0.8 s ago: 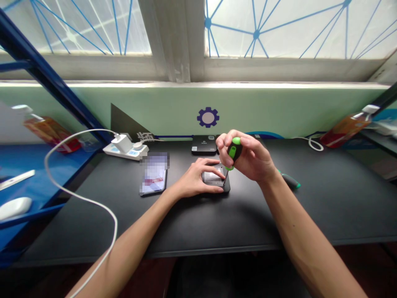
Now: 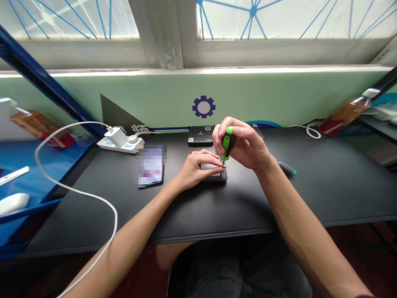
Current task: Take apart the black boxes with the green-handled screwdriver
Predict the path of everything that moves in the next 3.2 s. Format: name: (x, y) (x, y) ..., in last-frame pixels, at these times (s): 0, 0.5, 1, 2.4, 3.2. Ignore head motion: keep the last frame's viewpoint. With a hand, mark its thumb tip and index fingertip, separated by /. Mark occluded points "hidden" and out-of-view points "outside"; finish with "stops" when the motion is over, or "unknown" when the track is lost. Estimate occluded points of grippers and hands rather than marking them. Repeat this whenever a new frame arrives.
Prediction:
lime-green and black screwdriver: (226, 151) (227, 148) (227, 149) (227, 151) (248, 127)
left hand: (227, 171)/(227, 168) (222, 181)/(222, 171) (221, 185)/(221, 174) (221, 185)/(221, 171) (220, 186)/(220, 170)
right hand: (232, 127)/(223, 136) (232, 130)/(228, 131) (234, 128)/(225, 136) (231, 132)/(225, 136) (257, 107)/(257, 114)

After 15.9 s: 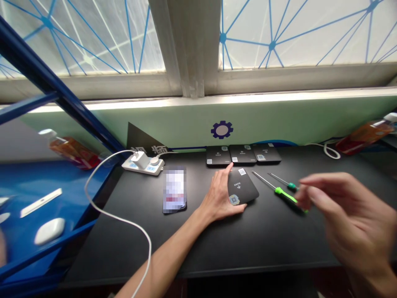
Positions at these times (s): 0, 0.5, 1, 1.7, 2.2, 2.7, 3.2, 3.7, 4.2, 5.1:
black set-top box: (241, 186) (242, 186) (241, 185) (241, 186) (240, 175) (237, 178) stops
left hand: (244, 206)/(234, 164) (244, 203)/(239, 164) (236, 179)/(231, 165) (232, 176)/(235, 174) (227, 171)/(224, 166) (246, 200)/(224, 158) (246, 200)/(224, 161) (246, 196)/(221, 159) (247, 197)/(223, 159) (248, 197)/(224, 161)
right hand: (309, 193)/(305, 185) (242, 175)/(237, 169) (247, 173)/(241, 161) (247, 172)/(241, 166) (251, 171)/(244, 161) (247, 176)/(243, 162) (256, 165)/(251, 159) (263, 160)/(261, 156) (266, 158)/(269, 153) (248, 173)/(245, 165)

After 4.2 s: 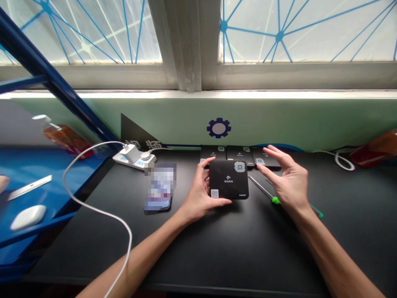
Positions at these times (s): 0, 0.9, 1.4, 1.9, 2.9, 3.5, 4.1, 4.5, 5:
black set-top box: (228, 180) (227, 181) (229, 181) (228, 181) (225, 180) (230, 189) (233, 187) (232, 189) (232, 192)
left hand: (234, 205)/(214, 160) (235, 205)/(214, 161) (206, 166)/(211, 160) (202, 163)/(224, 163) (228, 210)/(217, 157) (230, 218)/(223, 165) (234, 214)/(223, 164) (233, 211)/(221, 164) (200, 164)/(197, 180)
right hand: (261, 162)/(266, 156) (240, 178)/(238, 169) (241, 177)/(242, 169) (241, 178)/(240, 169) (238, 176)/(237, 169) (242, 183)/(244, 178) (248, 183)/(243, 168) (246, 185)/(241, 171) (246, 185)/(241, 171)

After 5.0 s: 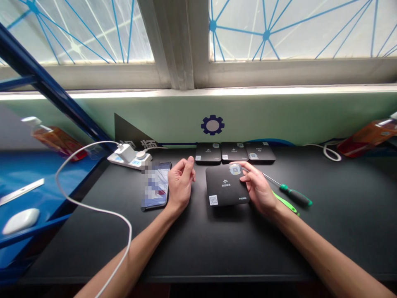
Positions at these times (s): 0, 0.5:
left hand: (195, 159)/(193, 176) (225, 193)/(214, 156)

